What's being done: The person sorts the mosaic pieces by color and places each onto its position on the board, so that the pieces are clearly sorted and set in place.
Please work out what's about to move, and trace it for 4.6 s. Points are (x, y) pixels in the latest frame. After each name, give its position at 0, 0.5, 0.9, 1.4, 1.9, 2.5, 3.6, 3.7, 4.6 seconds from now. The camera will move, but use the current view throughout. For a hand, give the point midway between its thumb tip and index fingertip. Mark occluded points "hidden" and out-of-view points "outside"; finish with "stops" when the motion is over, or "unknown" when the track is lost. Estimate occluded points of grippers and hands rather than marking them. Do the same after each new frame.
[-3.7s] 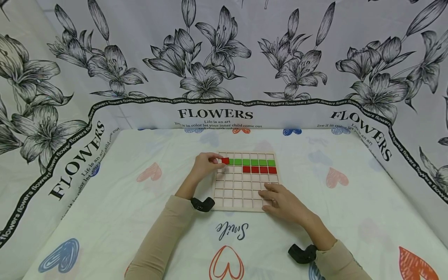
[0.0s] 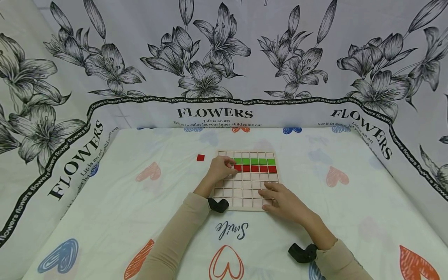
left hand: (232, 168) (228, 165) (223, 162) (215, 160) (206, 159) (198, 158) (194, 158) stops

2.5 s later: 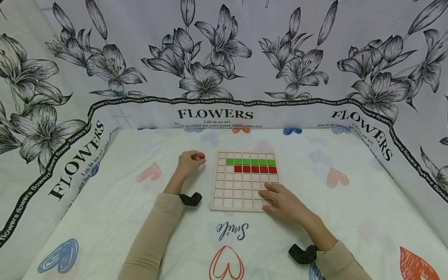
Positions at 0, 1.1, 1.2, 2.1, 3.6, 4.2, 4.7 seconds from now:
red square tile: (201, 158) (201, 158) (201, 158) (202, 159) (206, 161) (209, 162) (213, 163)
left hand: (199, 159) (194, 158) (195, 158) (194, 159) (198, 162) (202, 163) (206, 164)

